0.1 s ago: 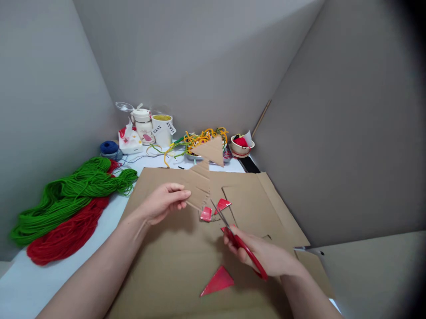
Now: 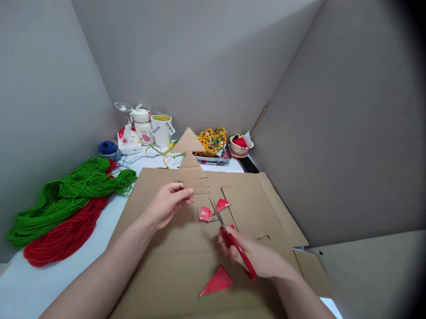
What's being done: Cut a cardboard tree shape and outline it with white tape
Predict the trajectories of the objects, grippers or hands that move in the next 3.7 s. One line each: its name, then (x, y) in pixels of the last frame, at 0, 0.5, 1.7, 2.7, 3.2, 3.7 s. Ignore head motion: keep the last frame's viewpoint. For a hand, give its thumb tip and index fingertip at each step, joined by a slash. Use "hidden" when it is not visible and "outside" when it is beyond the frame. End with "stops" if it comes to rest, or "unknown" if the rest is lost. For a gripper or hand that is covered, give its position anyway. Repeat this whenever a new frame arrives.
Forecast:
cardboard tree cutout: (190, 168) (197, 177) (198, 179) (201, 183) stops
red-handled scissors: (230, 238) (216, 233) stops
left hand: (194, 191)/(190, 193) (207, 200)/(203, 207) (209, 202)/(204, 210) (209, 203)/(209, 205) (208, 202)/(208, 201) (207, 201)/(209, 197)
right hand: (226, 246)/(224, 249) (209, 232)/(205, 243) (210, 231)/(211, 247) (211, 232)/(211, 247) (206, 235)/(214, 247) (206, 232)/(214, 246)

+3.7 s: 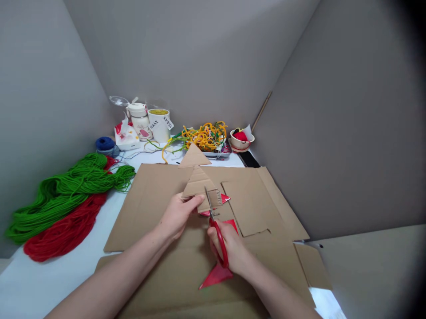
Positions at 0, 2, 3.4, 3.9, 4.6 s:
cardboard tree cutout: (198, 179) (184, 172) (193, 182) (193, 186) (181, 222)
red-handled scissors: (216, 229) (235, 228) (243, 206) (248, 201) (247, 202)
small brown cardboard rectangle: hidden (204, 185) (229, 208) stops
left hand: (206, 196)/(208, 192) (193, 185)/(192, 181) (196, 199)/(196, 190) (196, 206)/(195, 191) (171, 221)/(174, 205)
right hand: (205, 227)/(213, 241) (221, 226)/(231, 228) (234, 209)/(239, 208) (244, 206)/(251, 205) (192, 212)/(187, 196)

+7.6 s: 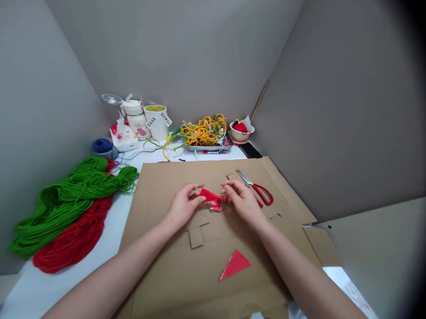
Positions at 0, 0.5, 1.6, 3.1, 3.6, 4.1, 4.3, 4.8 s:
red triangular cardboard scrap: (209, 196) (211, 190) (208, 190) (202, 187) (202, 184) (218, 177) (221, 180) (225, 181)
red triangular cardboard scrap: (235, 264) (235, 264) (235, 264) (228, 181) (212, 175) (220, 170) (218, 175) (226, 177)
left hand: (206, 197)/(205, 187) (194, 189)/(196, 194) (197, 193)/(196, 190) (192, 190)/(192, 186) (194, 190)/(194, 187) (188, 187)/(189, 185) (188, 187)/(189, 185) (185, 187)/(186, 195)
right hand: (225, 188)/(221, 187) (220, 191)/(217, 193) (223, 193)/(220, 191) (233, 181)/(228, 181) (211, 189)/(209, 184) (230, 172)/(225, 172) (227, 175)/(222, 174) (233, 173)/(230, 182)

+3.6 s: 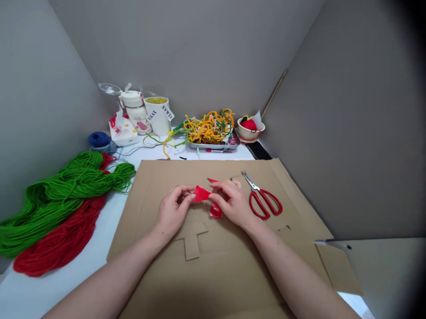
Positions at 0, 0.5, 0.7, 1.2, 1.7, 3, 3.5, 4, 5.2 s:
red triangular cardboard scrap: (201, 193) (221, 185) (224, 189) (231, 196) stops
red triangular cardboard scrap: (214, 181) (224, 175) (220, 182) (232, 189) stops
left hand: (193, 194)/(194, 191) (187, 191)/(188, 188) (187, 190)/(188, 188) (183, 191)/(185, 200) (184, 191)/(183, 183) (186, 206)/(189, 201) stops
right hand: (212, 194)/(210, 188) (236, 176)/(230, 175) (232, 178)/(226, 177) (239, 177)/(235, 187) (260, 152)/(258, 152) (250, 154)/(261, 148) (249, 154)/(265, 144) (250, 153)/(264, 147) (264, 150)/(264, 140)

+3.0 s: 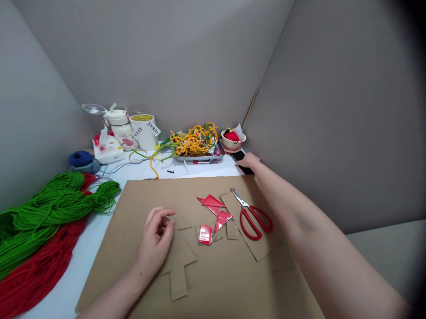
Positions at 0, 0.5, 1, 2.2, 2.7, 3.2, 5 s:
right hand: (235, 163)/(245, 156) (234, 163)/(247, 153) (235, 162)/(247, 155) (247, 158)/(246, 149) (257, 163)/(255, 153) (251, 168)/(256, 161) unknown

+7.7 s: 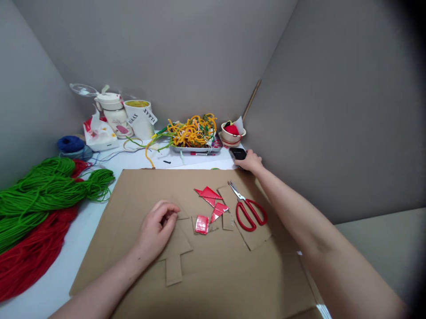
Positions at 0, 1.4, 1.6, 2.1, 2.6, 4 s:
right hand: (235, 162)/(247, 153) (234, 160)/(245, 152) (235, 159)/(245, 151) (241, 156)/(244, 145) (241, 155)/(242, 147) (243, 198)/(242, 187)

